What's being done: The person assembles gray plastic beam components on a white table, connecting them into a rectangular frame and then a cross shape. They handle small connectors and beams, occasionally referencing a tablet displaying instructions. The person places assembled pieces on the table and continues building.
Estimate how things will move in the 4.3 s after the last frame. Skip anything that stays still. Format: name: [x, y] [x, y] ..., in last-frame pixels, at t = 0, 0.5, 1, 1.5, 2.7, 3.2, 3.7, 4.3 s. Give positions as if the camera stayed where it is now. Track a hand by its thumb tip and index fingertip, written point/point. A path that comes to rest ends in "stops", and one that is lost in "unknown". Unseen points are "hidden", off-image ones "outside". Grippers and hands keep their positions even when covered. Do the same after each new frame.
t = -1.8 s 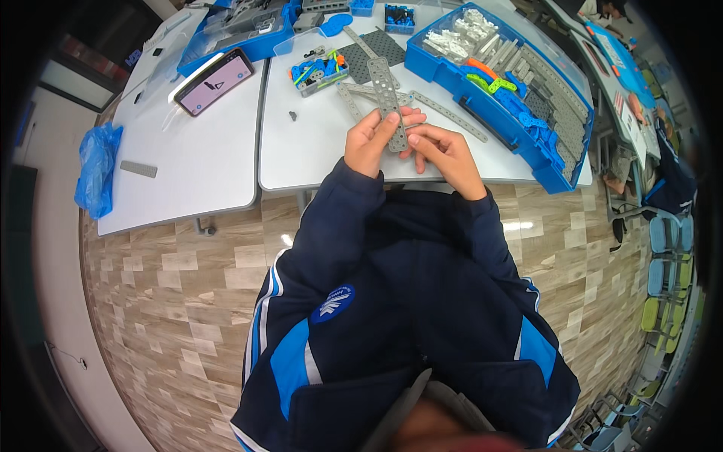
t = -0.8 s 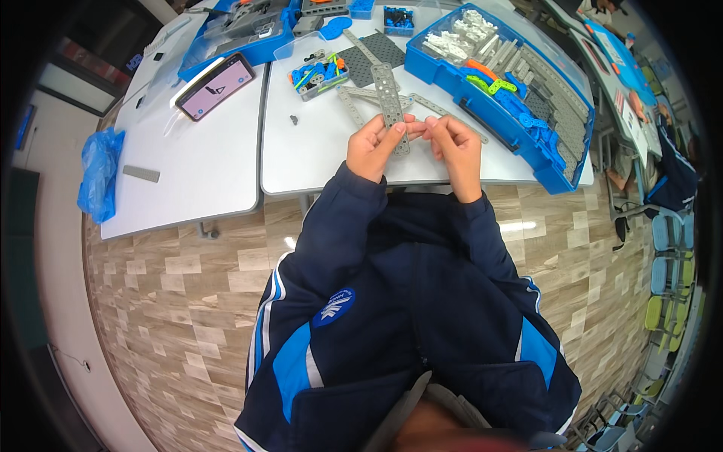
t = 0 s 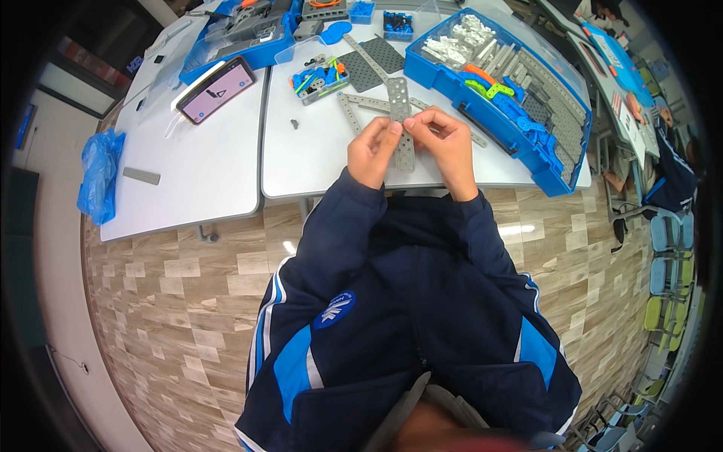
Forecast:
wide gray perforated beam: [401, 122] [387, 143] [397, 155] outside stops
triangular gray beam assembly: [364, 107] [364, 107] [364, 107] [364, 107] [364, 107] [377, 115] [383, 130] [388, 130]
left hand: [398, 127]/[403, 128] [392, 121]/[387, 136] [406, 134]/[397, 147] [379, 121]/[394, 114] [398, 142]/[398, 126] [383, 144]/[389, 134] [376, 149]/[387, 145] [392, 156]/[397, 137]
right hand: [406, 124]/[408, 127] [396, 144]/[399, 145] [400, 107]/[398, 110] outside [370, 155]/[349, 147] [422, 133]/[417, 127] [418, 135]/[419, 119] [416, 146]/[410, 131]

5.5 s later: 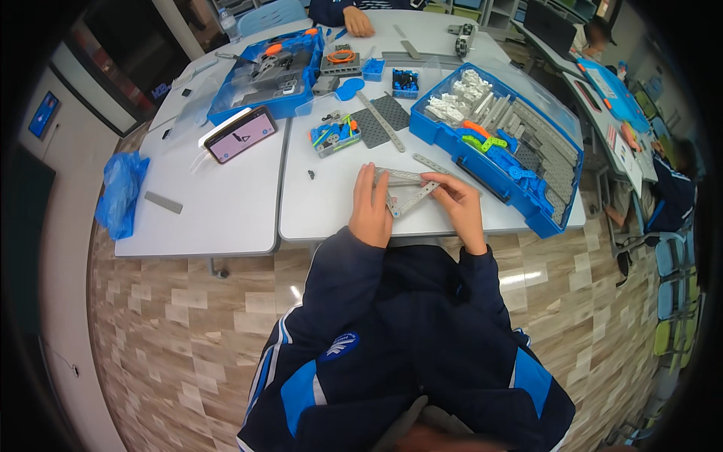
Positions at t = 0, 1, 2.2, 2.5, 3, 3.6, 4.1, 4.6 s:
triangular gray beam assembly: [404, 189] [418, 159] [412, 165] stops
left hand: [383, 201]/[386, 173] [390, 197]/[387, 177] [278, 146]/[255, 125] [276, 142]/[256, 124] [274, 144]/[255, 129] [281, 150]/[267, 129] [274, 151]/[271, 135] [272, 157]/[269, 143]
right hand: [431, 192]/[422, 175] [447, 176]/[444, 155] [451, 170]/[443, 158] [451, 170]/[443, 160] [452, 169]/[446, 157] [453, 168]/[448, 155] [452, 169]/[446, 158] [452, 169]/[444, 160]

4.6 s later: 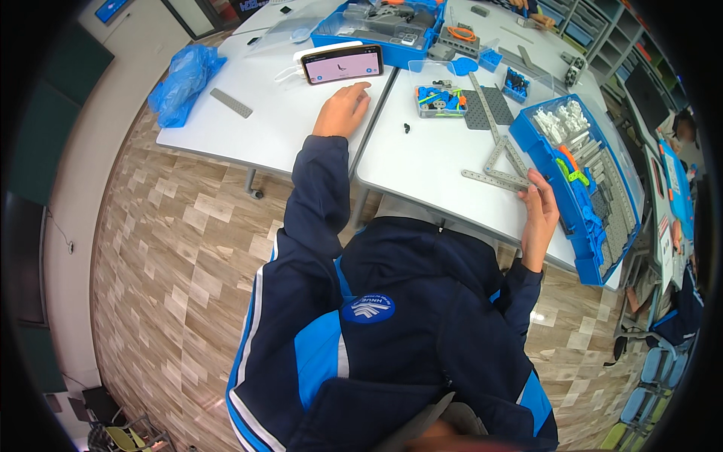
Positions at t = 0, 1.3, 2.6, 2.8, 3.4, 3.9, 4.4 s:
triangular gray beam assembly: [502, 168] [499, 165] [499, 165] [494, 172] [492, 176] [493, 179] [472, 166]
left hand: [366, 100]/[368, 85] [365, 106]/[368, 99] [357, 117]/[356, 102] stops
right hand: [533, 186]/[529, 174] [517, 190]/[521, 173] [511, 193]/[515, 192] [513, 193]/[517, 186] [518, 187]/[521, 185] [511, 193]/[517, 178] [484, 191]/[490, 170]

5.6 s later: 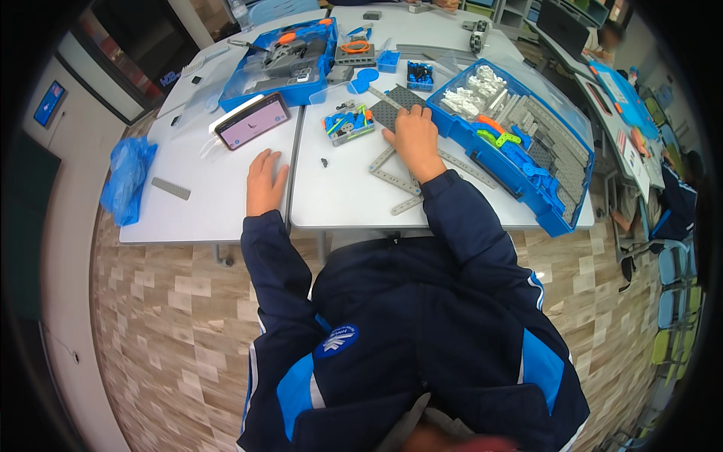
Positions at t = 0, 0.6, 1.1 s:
dark gray perforated plate: [394, 107] [395, 106] [404, 96]
right hand: [386, 134]/[403, 119] [383, 129]/[405, 118] [401, 107]/[411, 90]

